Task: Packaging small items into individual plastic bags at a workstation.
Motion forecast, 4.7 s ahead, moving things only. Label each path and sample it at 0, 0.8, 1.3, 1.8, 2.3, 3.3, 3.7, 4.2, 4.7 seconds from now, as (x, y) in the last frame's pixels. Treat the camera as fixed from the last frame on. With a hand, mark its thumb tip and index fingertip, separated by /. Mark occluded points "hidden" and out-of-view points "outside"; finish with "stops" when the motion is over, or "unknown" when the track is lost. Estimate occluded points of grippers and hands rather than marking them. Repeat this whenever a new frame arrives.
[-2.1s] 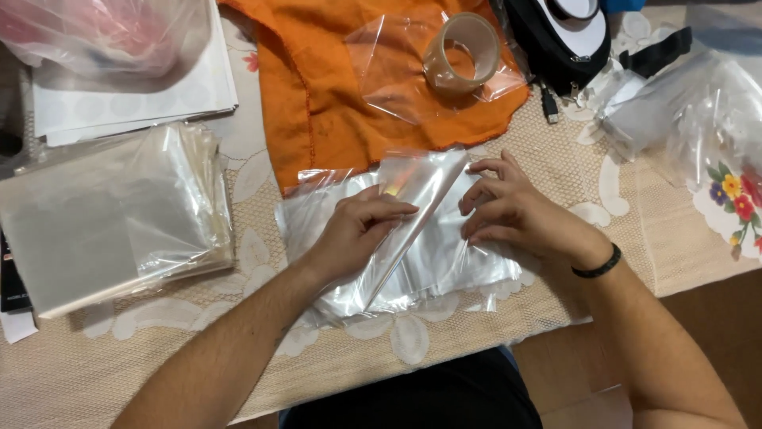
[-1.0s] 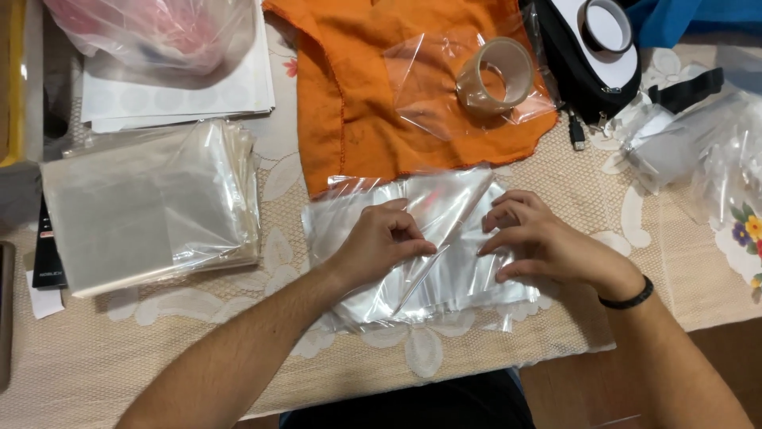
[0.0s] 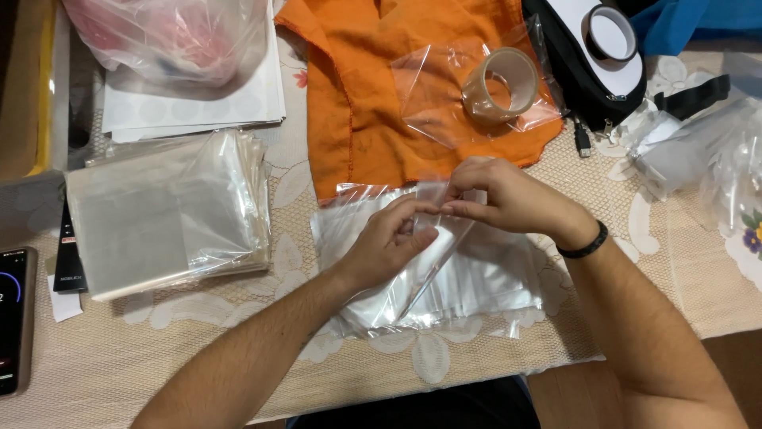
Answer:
left hand: (440, 236)/(442, 214) (429, 237)/(422, 170) (448, 264)/(435, 243) (441, 249)/(437, 244) (441, 249)/(430, 248) (423, 238)/(424, 243) (434, 252)/(428, 229) (429, 244)/(452, 240) (452, 257)/(446, 252)
right hand: (441, 211)/(455, 211) (513, 281)/(505, 272) (465, 209)/(468, 208) (461, 231)/(455, 197) (464, 219)/(468, 213) (458, 219)/(459, 212) (445, 206)/(445, 197) (521, 293)/(509, 283) (501, 253)/(490, 241)

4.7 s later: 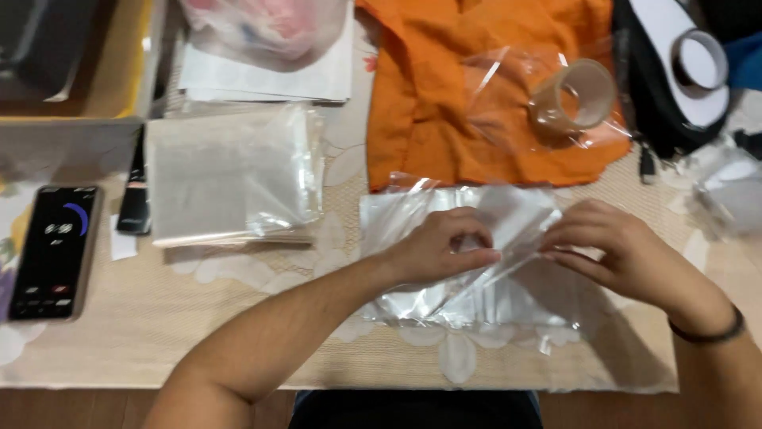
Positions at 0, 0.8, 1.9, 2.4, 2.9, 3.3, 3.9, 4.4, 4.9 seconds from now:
left hand: (497, 259)/(489, 253) (476, 253)/(484, 197) (488, 254)/(482, 249) (476, 241)/(496, 190) (489, 242)/(491, 244) (487, 256)/(479, 250) (479, 256)/(492, 185) (491, 264)/(488, 245) (486, 254)/(485, 248)
right hand: (549, 262)/(539, 248) (553, 304)/(542, 269) (503, 207)/(508, 213) (551, 297)/(533, 260) (541, 237)/(530, 227) (520, 211)/(521, 199) (548, 290)/(543, 283) (507, 224)/(510, 224) (513, 221)/(516, 202)

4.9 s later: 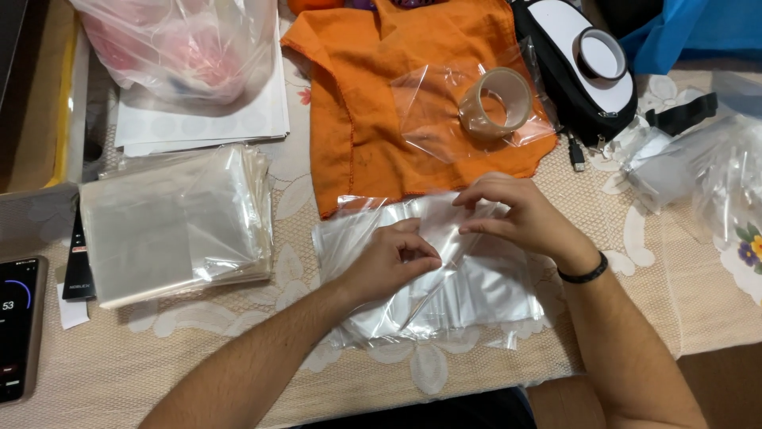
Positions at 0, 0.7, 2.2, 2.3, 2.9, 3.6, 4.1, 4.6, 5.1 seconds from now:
left hand: (440, 266)/(439, 259) (436, 251)/(432, 255) (432, 263)/(451, 244) (435, 261)/(445, 250) (435, 266)/(437, 207) (453, 294)/(442, 257) (436, 270)/(458, 252) (454, 291)/(455, 263) (440, 285)/(443, 264)
right hand: (459, 230)/(460, 212) (487, 239)/(492, 233) (493, 272)/(497, 268) (491, 262)/(494, 255) (514, 286)/(499, 263) (456, 225)/(458, 220) (516, 313)/(505, 278) (478, 247)/(480, 241) (485, 202)/(486, 189)

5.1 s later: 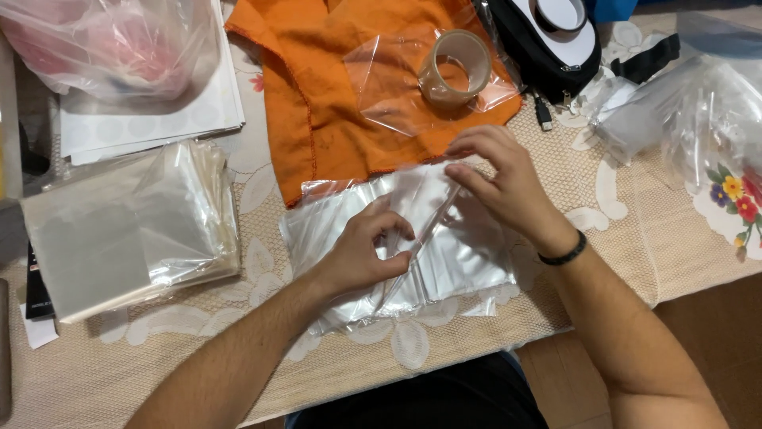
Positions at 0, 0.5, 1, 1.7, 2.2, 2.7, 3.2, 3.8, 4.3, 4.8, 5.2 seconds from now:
left hand: (410, 260)/(411, 239) (401, 244)/(416, 235) (409, 234)/(415, 237) (409, 244)/(405, 237) (402, 220)/(402, 243) (405, 222)/(403, 244) (407, 226)/(406, 241) (423, 257)/(406, 239) (400, 233)/(397, 196) (393, 234)/(397, 174) (392, 238)/(420, 241)
right hand: (446, 171)/(447, 157) (484, 266)/(480, 256) (472, 240)/(467, 238) (432, 195)/(427, 170) (481, 262)/(481, 255) (453, 222)/(451, 220) (482, 255)/(480, 249) (404, 198)/(403, 193) (463, 231)/(453, 216) (492, 283)/(471, 249) (477, 237)/(475, 231)

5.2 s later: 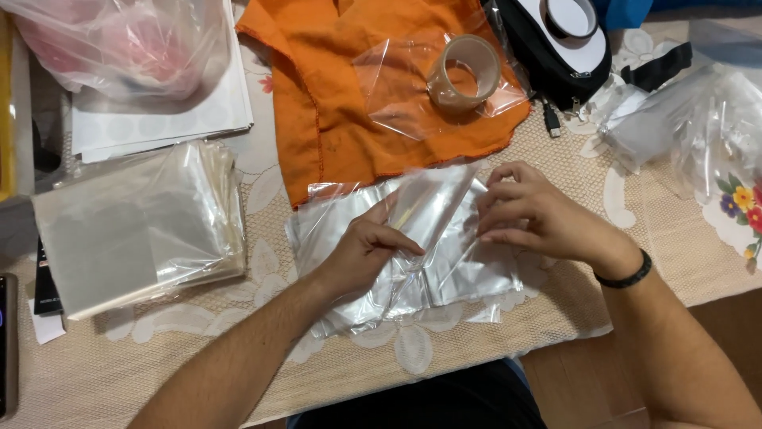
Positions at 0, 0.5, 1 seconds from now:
left hand: (397, 244)/(425, 247) (413, 252)/(406, 249) (397, 243)/(401, 185)
right hand: (483, 244)/(480, 237) (429, 198)/(435, 174) (485, 268)/(483, 257)

